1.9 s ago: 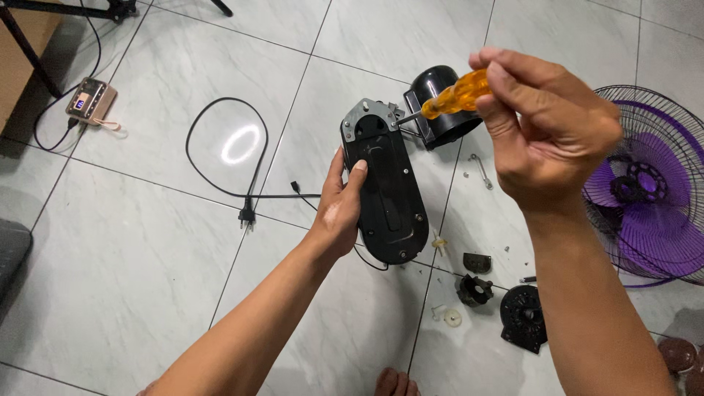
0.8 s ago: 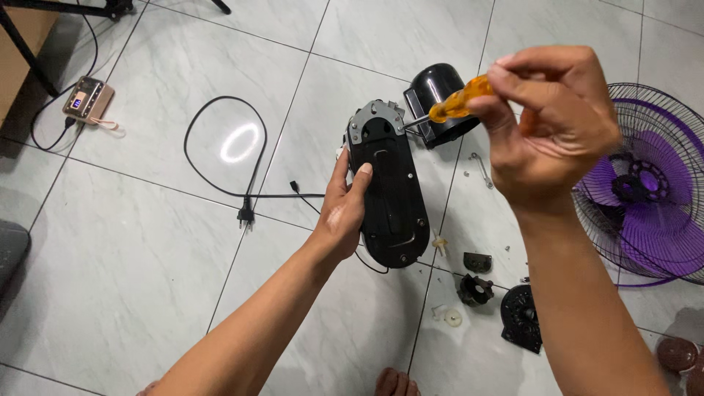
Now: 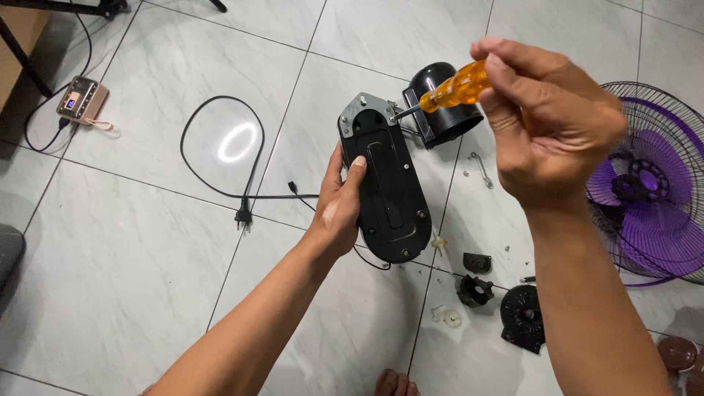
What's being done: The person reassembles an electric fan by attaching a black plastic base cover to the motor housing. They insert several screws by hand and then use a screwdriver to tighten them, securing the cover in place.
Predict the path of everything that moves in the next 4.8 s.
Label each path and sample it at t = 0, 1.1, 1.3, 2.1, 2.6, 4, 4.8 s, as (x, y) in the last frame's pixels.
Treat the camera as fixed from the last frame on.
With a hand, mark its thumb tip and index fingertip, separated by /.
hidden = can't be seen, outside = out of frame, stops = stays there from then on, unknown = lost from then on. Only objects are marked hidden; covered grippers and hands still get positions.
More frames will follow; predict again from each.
orange-handled screwdriver: (449, 92) (452, 89) (458, 83) (496, 71) (491, 77) (463, 83) (457, 85)
left hand: (361, 160)/(355, 136) (366, 161)/(359, 139) (368, 162)/(361, 138) (373, 166)/(368, 143) stops
right hand: (479, 84)/(483, 75) (486, 70)/(490, 61) (451, 91)/(494, 42) (462, 87)/(552, 39) (454, 88)/(538, 42) (472, 86)/(498, 35) (480, 70)/(500, 60)

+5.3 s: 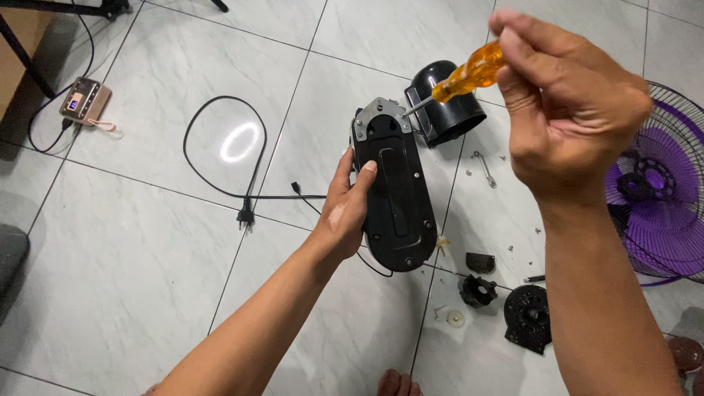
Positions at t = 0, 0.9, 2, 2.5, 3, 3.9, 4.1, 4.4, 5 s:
orange-handled screwdriver: (460, 80) (457, 84) (459, 77) (463, 74) (485, 68) (430, 79) (432, 78) (430, 79) (417, 67)
right hand: (493, 65)/(497, 53) (479, 69)/(498, 60) (490, 67)/(498, 45) (487, 65)/(508, 26) (445, 89)/(538, 37) (395, 103)/(470, 49) (397, 103)/(472, 49) (396, 102)/(471, 48) (432, 67)/(450, 23)

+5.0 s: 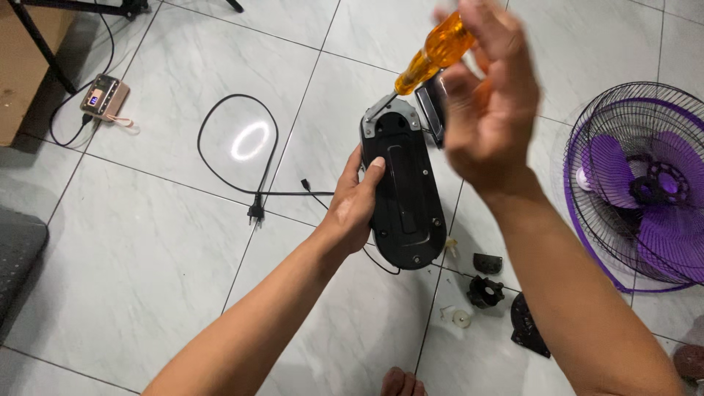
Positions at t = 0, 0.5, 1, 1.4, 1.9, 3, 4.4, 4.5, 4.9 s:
orange-handled screwdriver: (424, 66) (431, 90) (406, 109) (378, 101) (402, 107) (407, 103) (391, 95) (390, 99) (397, 97)
black fan body with oval base cover: (404, 187) (399, 190) (387, 198) (381, 191) (381, 193) (381, 190) (390, 192) stops
left hand: (381, 162)/(376, 139) (378, 165)/(376, 145) (373, 170)/(372, 143) (366, 163)/(371, 139) (368, 160)/(375, 138) (368, 161)/(374, 136) (374, 165)/(381, 143) stops
right hand: (438, 66)/(457, 23) (451, 88)/(453, 56) (416, 109)/(419, 78) (390, 107)/(388, 76) (421, 106)/(420, 82) (422, 99)/(430, 83) (418, 92)/(416, 76) (408, 89)/(413, 77) (410, 92)/(421, 71)

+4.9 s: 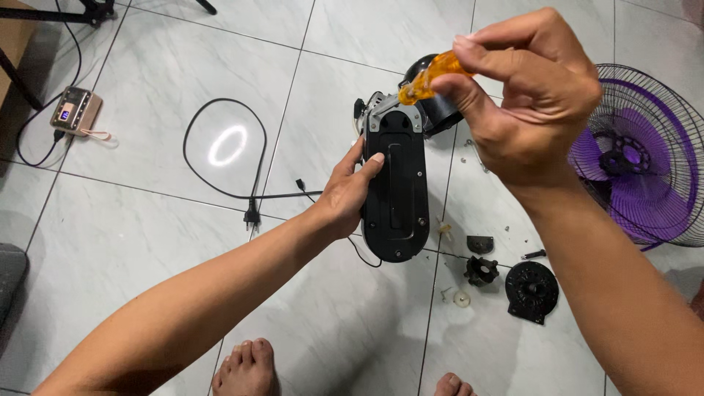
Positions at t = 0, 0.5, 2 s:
right hand: (435, 79)/(448, 56) (433, 83)/(441, 53) (436, 72)/(436, 47)

